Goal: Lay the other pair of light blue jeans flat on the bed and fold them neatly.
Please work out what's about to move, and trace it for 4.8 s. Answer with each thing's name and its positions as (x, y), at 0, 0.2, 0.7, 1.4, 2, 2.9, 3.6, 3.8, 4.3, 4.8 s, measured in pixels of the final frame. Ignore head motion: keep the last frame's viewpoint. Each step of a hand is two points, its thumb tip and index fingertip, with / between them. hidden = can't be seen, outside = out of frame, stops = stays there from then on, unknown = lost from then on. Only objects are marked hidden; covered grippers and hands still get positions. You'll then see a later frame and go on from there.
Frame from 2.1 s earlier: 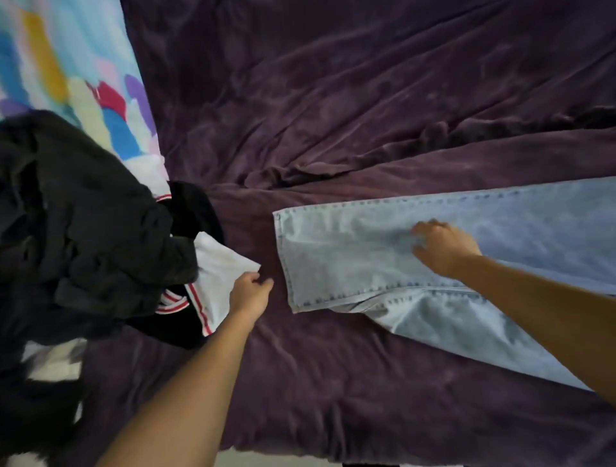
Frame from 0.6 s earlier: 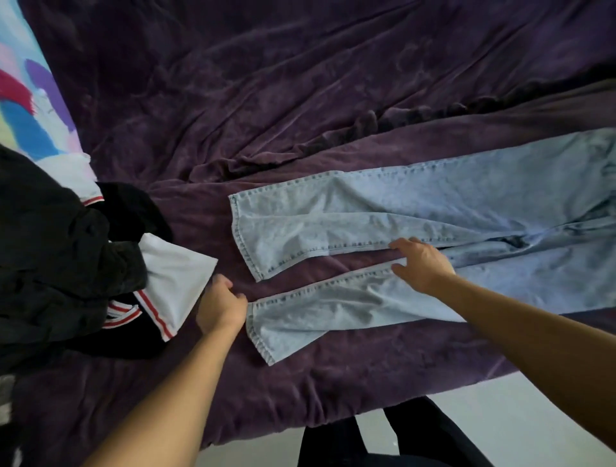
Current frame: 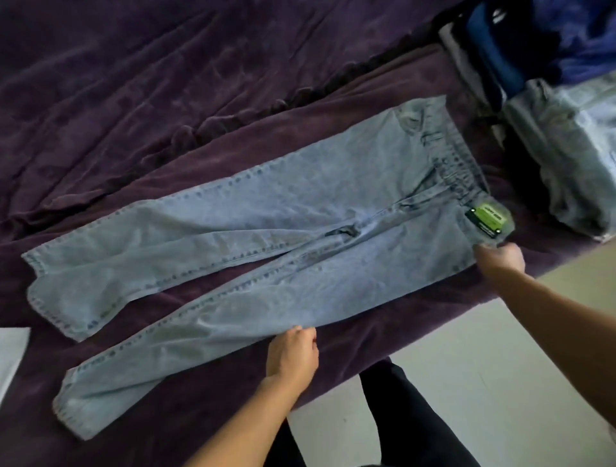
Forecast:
light blue jeans: (318, 231) (319, 231) (331, 231) (309, 199) (249, 221) (207, 231) (314, 191) (319, 179) (328, 186) (330, 197)
left hand: (314, 335)/(315, 331) (352, 321)/(337, 284) (325, 325)/(336, 321) (262, 234)/(254, 226) (107, 366)/(92, 346) (65, 301)/(60, 307) (260, 234)/(253, 235) (208, 239)/(204, 230) (205, 220)/(181, 213) (225, 216)/(214, 194)
right hand: (472, 245)/(486, 254) (481, 221)/(484, 228) (497, 234)/(504, 238) (421, 157)/(420, 145) (214, 249)/(220, 253) (147, 284)/(151, 249) (321, 225)/(327, 206) (303, 211)/(300, 186) (287, 190)/(297, 171) (272, 248)/(274, 224)

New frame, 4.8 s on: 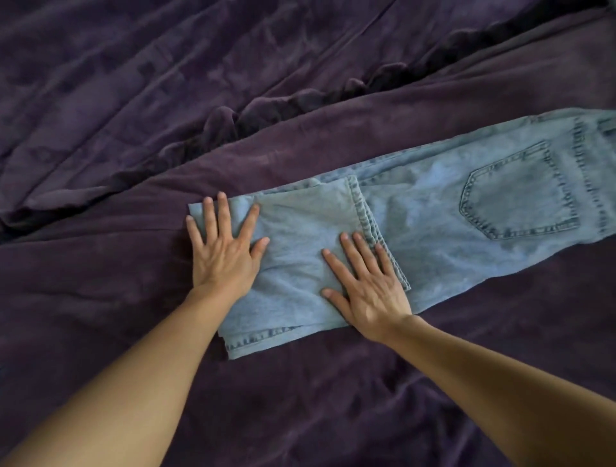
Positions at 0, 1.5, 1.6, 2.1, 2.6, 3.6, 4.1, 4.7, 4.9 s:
light blue jeans: (424, 226) (313, 251) (313, 251) (306, 264) outside outside outside outside outside
left hand: (264, 237)/(251, 203) (149, 300)/(140, 288) (188, 272)/(164, 259) (243, 257)/(204, 217) (585, 233)/(586, 164) outside outside outside outside
right hand: (326, 289)/(329, 251) (247, 296)/(238, 270) (321, 252)/(310, 232) (368, 242)/(388, 198) outside outside outside outside outside

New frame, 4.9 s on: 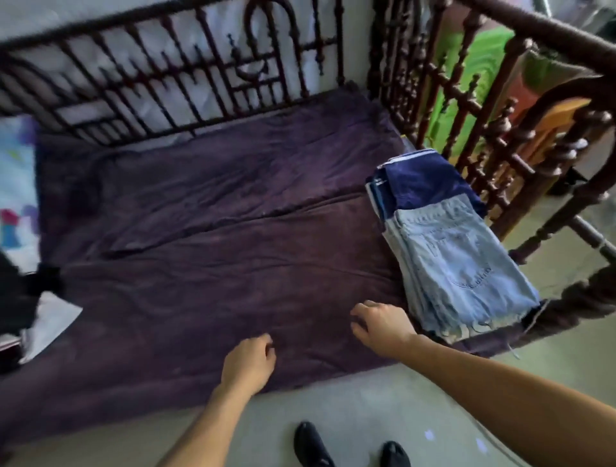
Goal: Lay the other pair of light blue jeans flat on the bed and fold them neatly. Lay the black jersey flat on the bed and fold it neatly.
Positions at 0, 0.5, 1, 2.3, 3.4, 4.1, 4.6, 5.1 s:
black jersey with white sleeves: (43, 313) (43, 313) (43, 313) (24, 327) outside outside outside outside
left hand: (272, 345)/(273, 341) outside outside outside outside outside outside outside
right hand: (350, 320)/(349, 308) (93, 379)/(99, 358) outside outside outside outside outside outside

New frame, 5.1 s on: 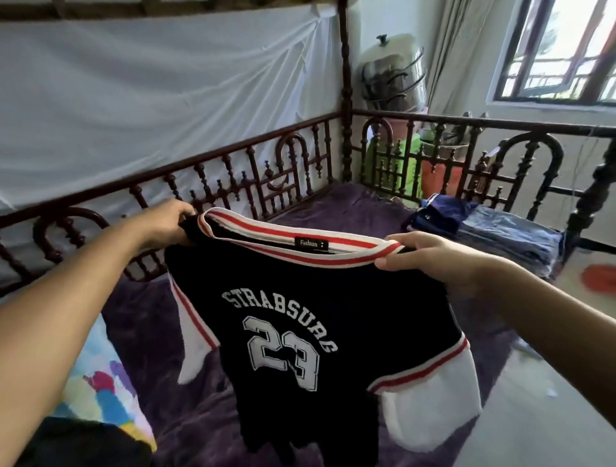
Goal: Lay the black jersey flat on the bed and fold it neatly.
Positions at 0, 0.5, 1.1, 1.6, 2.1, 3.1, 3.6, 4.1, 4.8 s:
black jersey with white sleeves: (298, 351) (356, 322) (418, 308) (399, 330) (406, 326) (379, 306) (379, 308) (382, 305) (381, 312)
left hand: (192, 245)/(194, 235) (303, 224)/(305, 223) (403, 251)/(397, 246) (423, 392)/(413, 385) (402, 403)/(400, 395) (372, 333)/(362, 327) (404, 330)/(387, 316) (394, 322)/(385, 318) (405, 315)/(404, 307)
right hand: (377, 270)/(370, 265) (432, 282)/(439, 288) (483, 290)/(489, 291) (493, 357)/(467, 348) (476, 305)/(483, 309) (378, 257)/(372, 248) (417, 282)/(424, 281) (372, 262)/(373, 260) (417, 278)/(426, 274)

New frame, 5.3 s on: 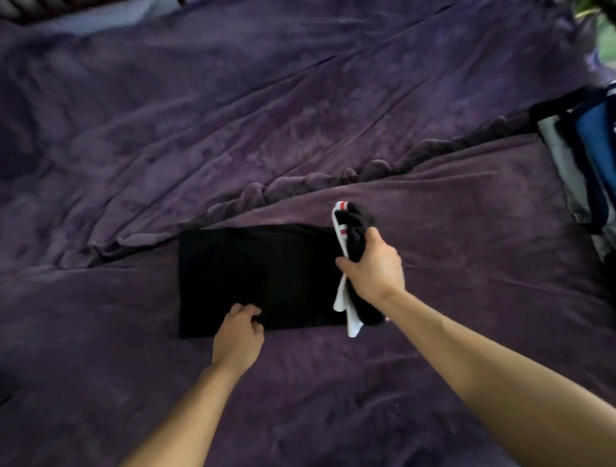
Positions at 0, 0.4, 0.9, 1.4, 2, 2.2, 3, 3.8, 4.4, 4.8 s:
black jersey with white sleeves: (284, 274) (275, 276) (226, 280) (213, 286) (293, 339) (392, 363) outside outside outside outside
left hand: (255, 317)/(260, 306) (256, 313)/(265, 286) (160, 337)/(170, 322) (154, 288)/(145, 279) (252, 301)/(250, 294) (362, 319)/(350, 307) outside outside outside outside
right hand: (339, 259)/(360, 247) (344, 268)/(361, 258) (228, 272)/(253, 248) (246, 278)/(273, 254) (315, 341)/(331, 305) (439, 379)/(457, 332) outside outside outside outside

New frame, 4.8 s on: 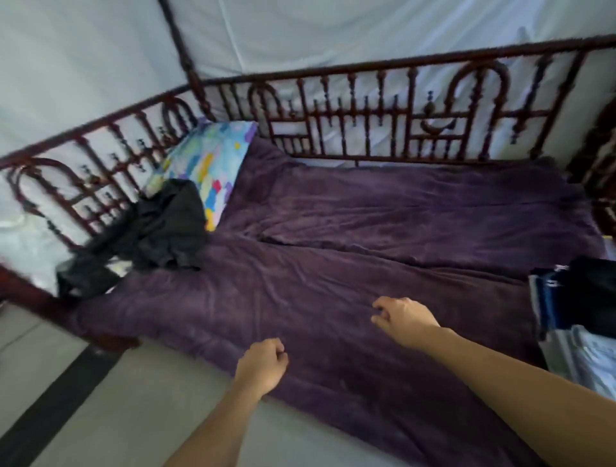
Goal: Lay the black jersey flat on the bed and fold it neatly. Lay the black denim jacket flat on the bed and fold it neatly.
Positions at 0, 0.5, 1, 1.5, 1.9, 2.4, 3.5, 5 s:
black denim jacket: (164, 229) (164, 229) (164, 229) (164, 229) (150, 225) (144, 216) (78, 197) (321, 278)
left hand: (284, 352)/(285, 349) (85, 332)/(88, 333) (74, 287)/(79, 289) (89, 253)/(92, 255) (106, 225)/(110, 223) (125, 205)/(131, 204) outside (369, 185)/(366, 187)
right hand: (370, 315)/(371, 304) (180, 291)/(189, 280) (163, 267)/(172, 263) (147, 235)/(155, 234) (159, 196)/(166, 183) (153, 178)/(146, 178) (35, 94)/(50, 113) (382, 290)/(377, 302)

